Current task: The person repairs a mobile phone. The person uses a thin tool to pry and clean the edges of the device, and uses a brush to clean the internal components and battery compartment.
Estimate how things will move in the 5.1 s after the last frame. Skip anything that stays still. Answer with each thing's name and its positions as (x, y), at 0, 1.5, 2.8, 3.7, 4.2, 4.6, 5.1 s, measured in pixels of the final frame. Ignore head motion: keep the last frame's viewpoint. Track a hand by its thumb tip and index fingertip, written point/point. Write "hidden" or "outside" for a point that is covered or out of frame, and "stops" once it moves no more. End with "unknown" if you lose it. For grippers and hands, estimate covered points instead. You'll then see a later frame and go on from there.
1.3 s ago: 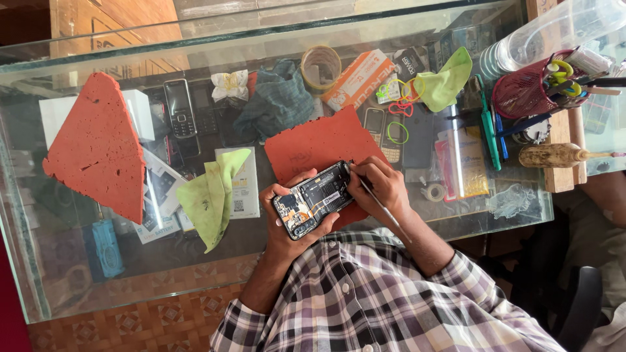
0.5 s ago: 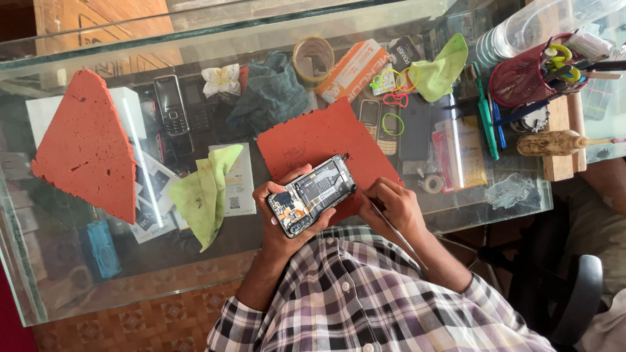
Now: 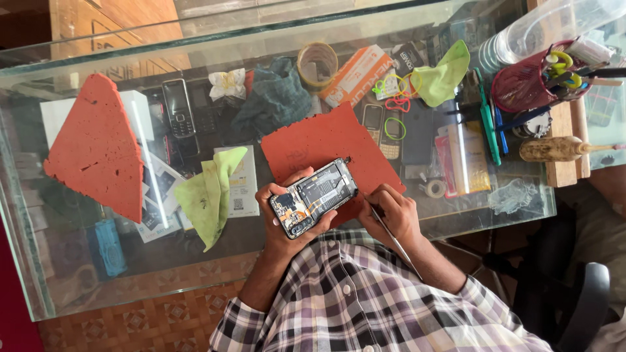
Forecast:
thin metal pry tool: (393, 239) (372, 200) (380, 226) (381, 225) (380, 220) (375, 210) (376, 206)
right hand: (365, 200)/(372, 201) (351, 182)/(355, 179) (358, 197)/(361, 191) (360, 195)/(366, 195) (357, 190)/(362, 188) (349, 178)/(351, 172) (347, 175)/(350, 168)

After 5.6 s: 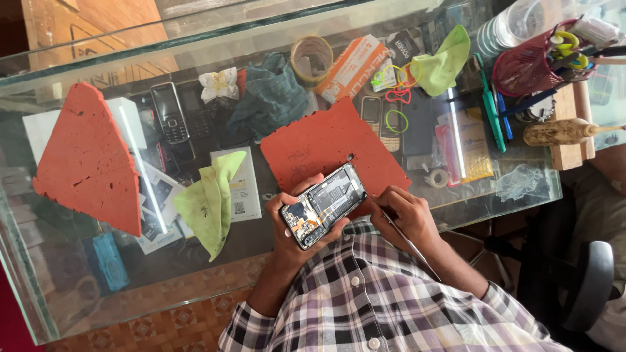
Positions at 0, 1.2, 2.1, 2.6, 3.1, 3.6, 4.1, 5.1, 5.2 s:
opened black smartphone: (324, 205) (323, 206) (326, 192) (322, 184) (321, 183) stops
thin metal pry tool: (407, 240) (407, 245) (403, 207) (398, 243) (388, 236) (390, 239) (380, 231) (366, 203) (367, 208)
left hand: (346, 224)/(300, 199) (343, 226)/(299, 198) (316, 195)/(301, 180) (326, 177)/(302, 166) (322, 169)/(297, 151) stops
right hand: (374, 205)/(380, 205) (374, 214)/(382, 214) (363, 180)/(361, 185) (361, 213)/(367, 210) (357, 205)/(360, 201) (358, 207)/(360, 200) (352, 199)/(351, 189) (337, 174)/(338, 165) (338, 176)/(339, 168)

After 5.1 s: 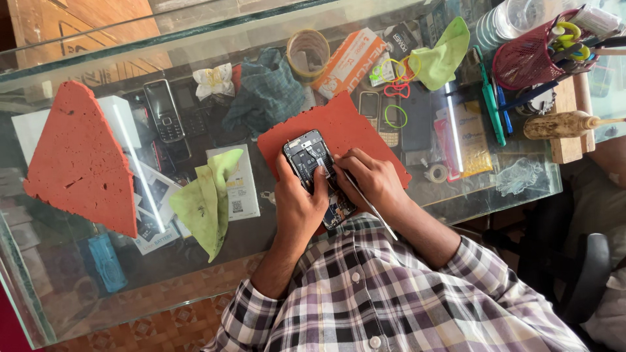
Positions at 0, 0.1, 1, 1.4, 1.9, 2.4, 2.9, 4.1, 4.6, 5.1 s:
thin metal pry tool: (368, 202) (369, 208) (355, 191) (359, 196) (357, 196) (354, 193) (355, 191) (360, 184) (392, 245) (390, 240)
right hand: (338, 173)/(338, 164) (339, 175)/(340, 167) (328, 160)/(329, 152) (329, 164)/(328, 152) (328, 165)/(330, 156) (328, 163)/(329, 153) (326, 161)/(331, 154) (325, 156)/(330, 152) (362, 219)/(366, 213) (358, 213)/(364, 209)

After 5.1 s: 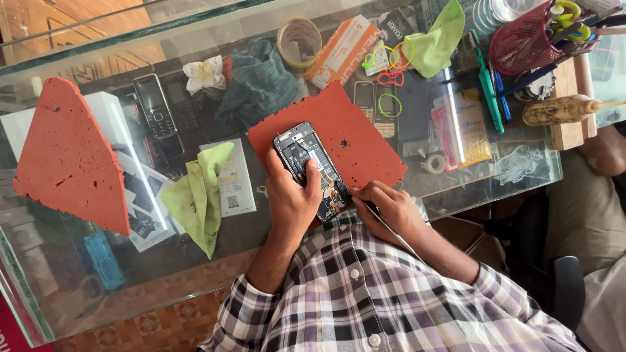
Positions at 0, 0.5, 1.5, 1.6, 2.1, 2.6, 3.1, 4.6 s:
opened black smartphone: (311, 172) (311, 173) (331, 226) (334, 229) (338, 240) (340, 251) (333, 222) (347, 181)
thin metal pry tool: (387, 227) (388, 232) (453, 218) (456, 215) (460, 213) (460, 217) (473, 226) (374, 219)
left hand: (312, 160)/(287, 143) (312, 160)/(287, 143) (326, 231)/(284, 209) (328, 237)/(277, 217) (336, 243)/(282, 227) (346, 251)/(307, 237) (313, 236)/(282, 202) (343, 193)/(343, 175)
right hand: (354, 201)/(361, 197) (354, 203)/(358, 199) (396, 209)/(388, 197) (399, 211)/(390, 200) (403, 215)/(393, 205) (405, 221)/(396, 211) (406, 213)/(400, 193) (351, 180)/(355, 170)

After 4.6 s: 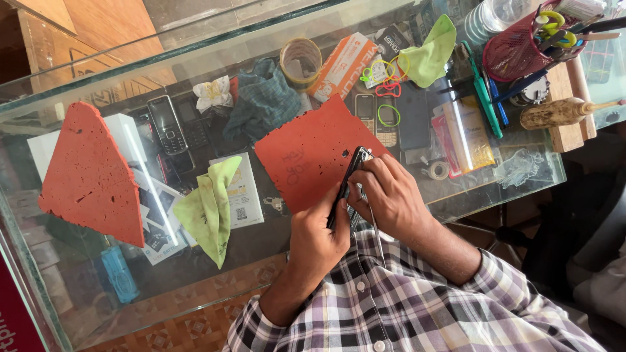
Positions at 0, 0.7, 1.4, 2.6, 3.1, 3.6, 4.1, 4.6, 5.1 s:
opened black smartphone: (347, 188) (348, 191) (325, 181) (329, 188) stops
thin metal pry tool: (375, 225) (438, 175) (417, 213) (383, 218) (368, 183) stops
left hand: (343, 199)/(342, 182) (325, 193)/(329, 180) (326, 175)/(301, 158) (329, 169)/(305, 143) (332, 171)/(309, 146) stops
right hand: (351, 187)/(354, 177) (426, 150)/(441, 125) (385, 193)/(384, 184) (352, 189)/(351, 181) (334, 165)/(328, 152) (336, 162)/(333, 150) stops

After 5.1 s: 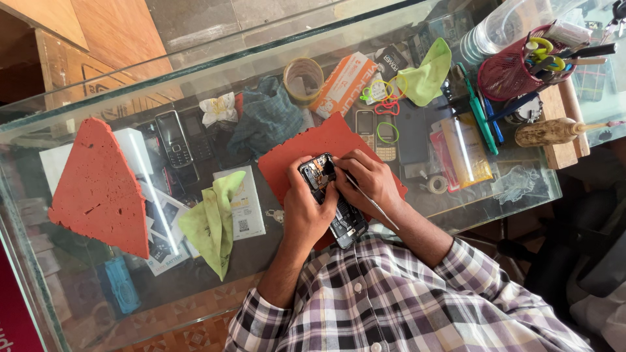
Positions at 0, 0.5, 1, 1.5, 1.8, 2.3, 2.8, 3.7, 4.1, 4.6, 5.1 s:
opened black smartphone: (333, 200) (333, 200) (332, 200) (332, 200) (331, 200) (331, 199) (323, 216) (297, 191) stops
thin metal pry tool: (369, 198) (374, 200) (373, 199) (370, 195) (369, 193) (375, 198) (393, 213) (383, 180) (379, 186) (366, 180) (372, 192)
left hand: (334, 183)/(312, 159) (334, 183)/(312, 158) (334, 182)/(311, 157) (333, 182)/(312, 156) (332, 184)/(311, 159) (332, 182)/(310, 158) (328, 196)/(301, 160) (321, 203)/(278, 170) (335, 204)/(298, 166) (330, 201)/(290, 168) (331, 202)/(290, 169)
right hand: (337, 173)/(336, 163) (342, 171)/(344, 166) (340, 170)/(346, 169) (339, 170)/(344, 167) (340, 174)/(350, 172) (342, 174)/(350, 174) (352, 194)/(349, 190) (352, 159)/(352, 157) (339, 163)/(339, 155) (336, 164)/(334, 154) (341, 170)/(351, 170)

